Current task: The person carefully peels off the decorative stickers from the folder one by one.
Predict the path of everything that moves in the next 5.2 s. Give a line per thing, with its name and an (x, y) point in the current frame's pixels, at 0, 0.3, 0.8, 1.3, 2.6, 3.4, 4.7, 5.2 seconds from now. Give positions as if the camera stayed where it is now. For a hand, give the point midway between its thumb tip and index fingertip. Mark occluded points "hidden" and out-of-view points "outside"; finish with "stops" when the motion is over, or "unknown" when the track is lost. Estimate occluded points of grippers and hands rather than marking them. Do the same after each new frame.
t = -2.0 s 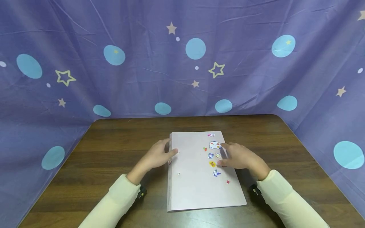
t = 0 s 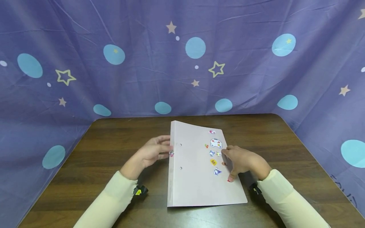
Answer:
right hand: (221, 165) (221, 165) (219, 162) (216, 163) (218, 167) (222, 165) (231, 159) (227, 176)

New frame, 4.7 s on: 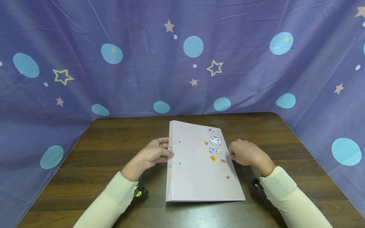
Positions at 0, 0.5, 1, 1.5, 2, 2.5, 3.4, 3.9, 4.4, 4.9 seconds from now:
right hand: (229, 158) (226, 175) (224, 176) (223, 177) (222, 177) (220, 177) (224, 173) (224, 177) (222, 176) (219, 177)

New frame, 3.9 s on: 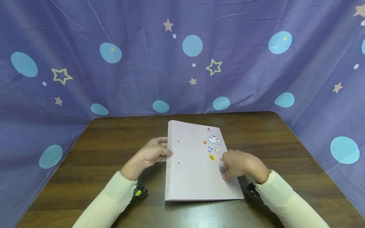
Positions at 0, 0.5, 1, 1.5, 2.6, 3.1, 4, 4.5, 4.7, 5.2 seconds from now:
right hand: (223, 176) (221, 175) (218, 175) (221, 173) (238, 150) (221, 159) stops

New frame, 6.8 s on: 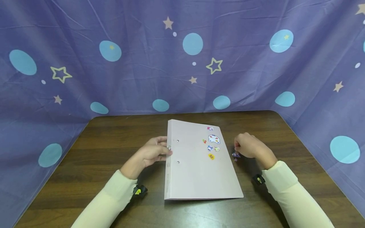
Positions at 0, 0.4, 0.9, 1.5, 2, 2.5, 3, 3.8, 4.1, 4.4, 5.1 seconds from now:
pale yellow and white sticker: (217, 149) (217, 149) (217, 149) (217, 149) (216, 149) (216, 149) (217, 149) (218, 148) (225, 147) (232, 145) (233, 145)
right hand: (233, 150) (227, 148) (215, 150) (214, 150) (216, 148) (216, 148) (216, 148) (218, 147) (225, 146) (231, 147) (235, 145)

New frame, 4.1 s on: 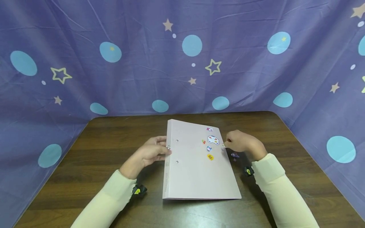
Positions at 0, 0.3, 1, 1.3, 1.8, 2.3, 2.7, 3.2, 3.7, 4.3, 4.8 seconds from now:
pale yellow and white sticker: (224, 147) (231, 145) (232, 145) (234, 150) stops
right hand: (224, 146) (230, 147) (234, 145) (233, 145) (225, 148) (212, 152) (209, 159) stops

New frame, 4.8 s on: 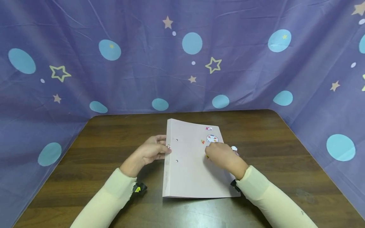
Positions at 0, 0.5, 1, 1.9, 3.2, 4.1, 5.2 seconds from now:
bright yellow sticker: hidden (207, 157) (214, 152) (226, 142) hidden hidden hidden
right hand: (207, 157) (208, 157) (207, 155) (224, 143) (236, 153) (207, 150) (204, 146)

